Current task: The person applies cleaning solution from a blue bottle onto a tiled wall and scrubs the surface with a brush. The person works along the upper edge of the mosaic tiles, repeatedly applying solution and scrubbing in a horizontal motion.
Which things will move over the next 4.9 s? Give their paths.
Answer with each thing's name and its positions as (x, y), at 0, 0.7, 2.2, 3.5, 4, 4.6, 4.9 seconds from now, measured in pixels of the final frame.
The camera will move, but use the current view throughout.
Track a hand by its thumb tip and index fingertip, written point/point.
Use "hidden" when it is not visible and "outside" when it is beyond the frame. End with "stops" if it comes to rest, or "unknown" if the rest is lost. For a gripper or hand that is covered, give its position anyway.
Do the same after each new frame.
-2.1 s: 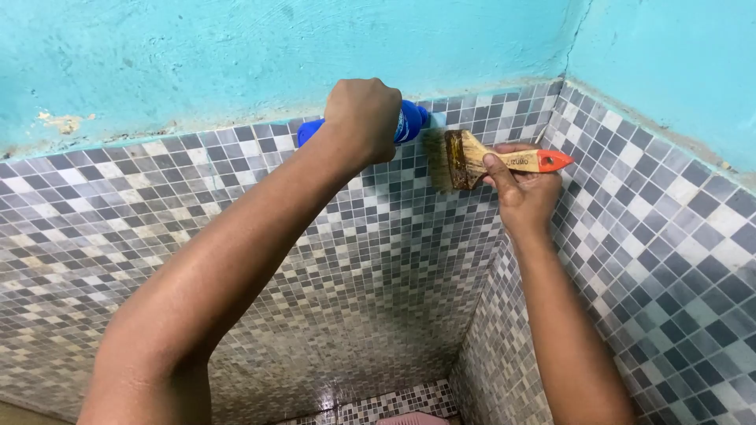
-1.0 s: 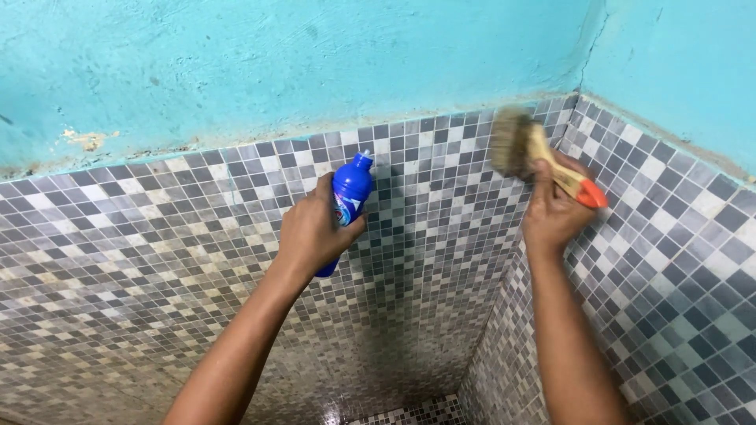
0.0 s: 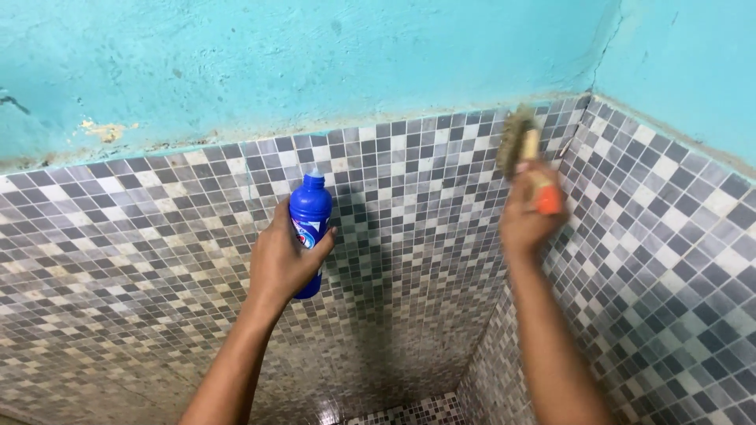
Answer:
blue cleaning solution bottle: (308, 236) (337, 233) (320, 233) (359, 245) (379, 240) (377, 241) (377, 228)
wooden brush with orange tip: (530, 159) (544, 162) (504, 170) (474, 165) (477, 182) (464, 177) (431, 239)
left hand: (340, 237)/(297, 203) (368, 237)/(326, 205) (352, 236)/(311, 206) (386, 249)/(348, 216) (402, 246)/(371, 210) (404, 248)/(371, 214) (403, 235)/(370, 202)
right hand: (525, 170)/(525, 169) (540, 171)/(539, 164) (503, 184)/(507, 178) (472, 176)/(472, 177) (477, 194)/(478, 195) (465, 187)/(461, 184) (437, 258)/(427, 250)

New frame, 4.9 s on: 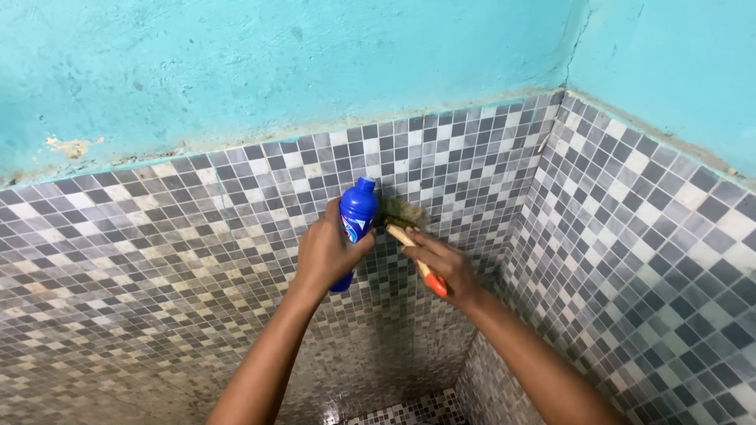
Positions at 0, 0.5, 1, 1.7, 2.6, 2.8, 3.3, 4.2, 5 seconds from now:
blue cleaning solution bottle: (352, 234) (353, 222) (362, 219) (372, 227) (373, 221) (371, 223) (367, 226) (354, 220) (408, 204)
wooden brush with orange tip: (410, 242) (405, 216) (416, 223) (431, 217) (433, 237) (458, 182) (472, 178) (424, 211) (526, 165)
left hand: (378, 240)/(345, 207) (376, 228)/(343, 196) (383, 224)/(353, 197) (393, 233)/(355, 204) (393, 226)/(342, 176) (390, 231)/(341, 177) (386, 233)/(340, 177) (381, 228)/(328, 170) (430, 219)/(404, 173)
right hand: (416, 261)/(406, 253) (412, 232)/(399, 223) (423, 249)/(411, 231) (435, 237)/(428, 218) (444, 262)/(429, 247) (465, 198)/(458, 194) (478, 192)/(472, 190) (424, 224)/(418, 221) (517, 176)/(517, 175)

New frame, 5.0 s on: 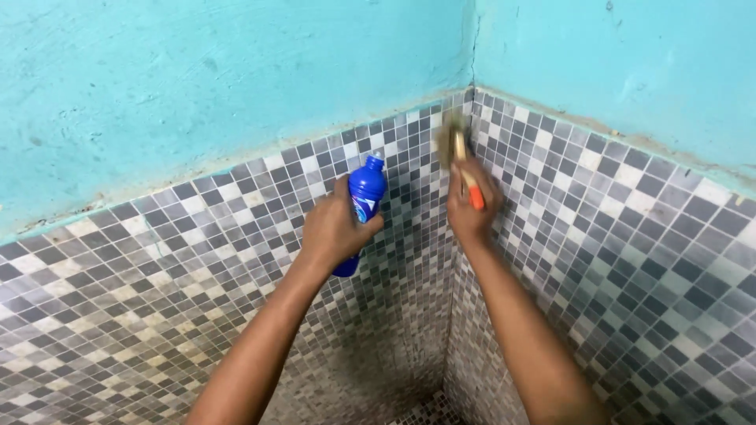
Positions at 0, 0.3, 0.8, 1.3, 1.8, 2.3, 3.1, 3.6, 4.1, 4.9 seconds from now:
blue cleaning solution bottle: (360, 214) (373, 216) (347, 231) (323, 264) (295, 251) (277, 242) (286, 226) (270, 234) (266, 259) (241, 307)
wooden brush with orange tip: (461, 157) (453, 226) (392, 252) (360, 278) (365, 251) (350, 237) (352, 233) (349, 228) (352, 203) (442, 197)
left hand: (384, 223)/(350, 185) (398, 225)/(365, 189) (374, 238)/(340, 210) (354, 261)/(310, 243) (332, 255)/(296, 239) (308, 249)/(279, 223) (312, 237)/(288, 214) (291, 244)/(269, 219) (301, 271)/(269, 233) (268, 304)/(231, 265)
right hand: (455, 168)/(454, 167) (445, 237)/(443, 235) (387, 258)/(381, 252) (350, 283)/(348, 270) (362, 259)/(358, 257) (358, 257)/(345, 257) (362, 255)/(344, 248) (371, 248)/(344, 243) (370, 216)/(350, 213) (444, 198)/(452, 194)

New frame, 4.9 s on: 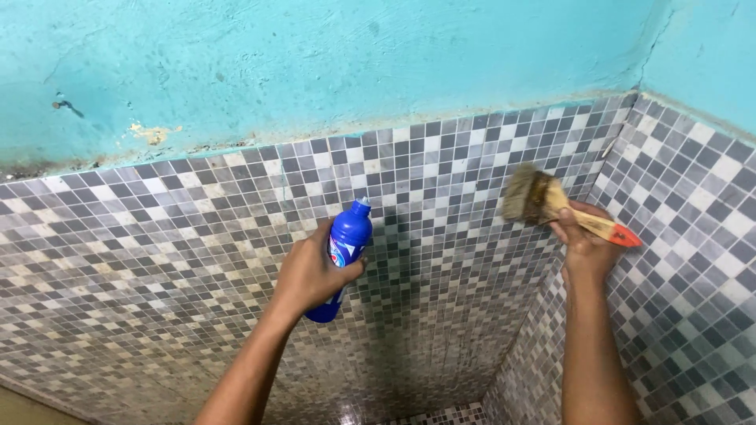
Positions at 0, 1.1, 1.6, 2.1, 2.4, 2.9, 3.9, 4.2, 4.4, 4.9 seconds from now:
blue cleaning solution bottle: (340, 261) (316, 267) (320, 271) (331, 273) (325, 293) (336, 306) (439, 290) (440, 288) (431, 296) (359, 309)
wooden brush with orange tip: (560, 207) (500, 223) (491, 224) (532, 182) (501, 291) (534, 194) (481, 259) (485, 249) (502, 189) (416, 261)
left hand: (365, 266)/(338, 221) (344, 275)/(316, 241) (348, 276)/(314, 248) (355, 284)/(330, 248) (344, 298)/(334, 266) (354, 310)/(341, 275) (463, 294)/(433, 264) (464, 290)/(433, 262) (455, 298)/(422, 270) (381, 307)/(349, 286)
right hand: (563, 208)/(574, 206) (489, 231)/(493, 226) (493, 233)/(493, 227) (543, 187)/(557, 184) (506, 294)/(509, 296) (541, 202)/(555, 197) (473, 272)/(467, 260) (483, 265)/(472, 251) (497, 203)/(498, 178) (421, 277)/(420, 259)

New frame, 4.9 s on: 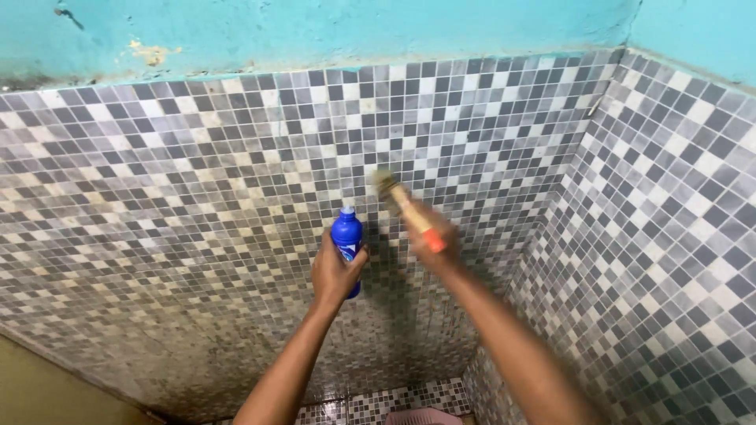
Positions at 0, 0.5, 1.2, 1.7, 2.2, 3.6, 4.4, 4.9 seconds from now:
blue cleaning solution bottle: (347, 251) (329, 239) (314, 239) (278, 264) (287, 217) (226, 258) (189, 267) (197, 259)
wooden brush with orange tip: (405, 208) (447, 165) (509, 158) (287, 168) (479, 121) (246, 201) (207, 203) (346, 197)
left hand: (368, 249)/(339, 231) (350, 237)/(321, 220) (337, 236)/(307, 217) (301, 258)/(266, 243) (310, 218)/(287, 195) (247, 254)/(213, 240) (210, 265)/(185, 249) (216, 258)/(195, 238)
right hand: (408, 223)/(409, 206) (437, 175)/(435, 173) (505, 167)/(513, 152) (277, 180)/(277, 168) (474, 127)/(479, 111) (243, 213)/(233, 202) (200, 225)/(195, 210) (345, 211)/(340, 202)

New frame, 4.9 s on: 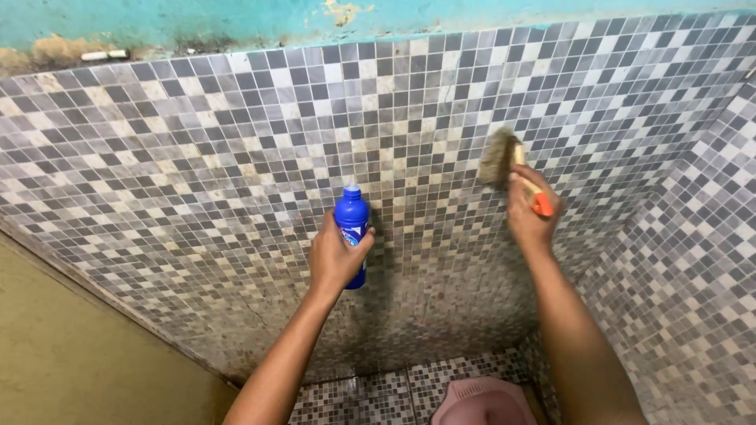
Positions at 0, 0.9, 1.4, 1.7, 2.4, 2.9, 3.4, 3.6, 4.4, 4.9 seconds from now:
blue cleaning solution bottle: (352, 236) (374, 251) (412, 260) (450, 260) (491, 244) (489, 242) (504, 248) (525, 248) (517, 266) (513, 224)
wooden brush with orange tip: (516, 169) (568, 194) (491, 192) (600, 212) (563, 240) (606, 126) (589, 205) (620, 130) (559, 204) (627, 197)
left hand: (375, 235)/(344, 216) (398, 249)/(366, 230) (433, 258)/(401, 239) (472, 258)/(441, 238) (516, 248)/(484, 224) (513, 245)/(483, 220) (528, 249)/(499, 226) (552, 247)/(516, 230) (539, 263)/(504, 243) (538, 226)/(502, 203)
right hand: (512, 184)/(509, 174) (559, 203)/(559, 193) (492, 212)/(492, 196) (603, 211)/(604, 205) (571, 239)/(568, 235) (610, 124)/(612, 117) (598, 201)/(597, 199) (610, 136)/(615, 125) (549, 218)/(545, 214) (623, 207)/(622, 197)

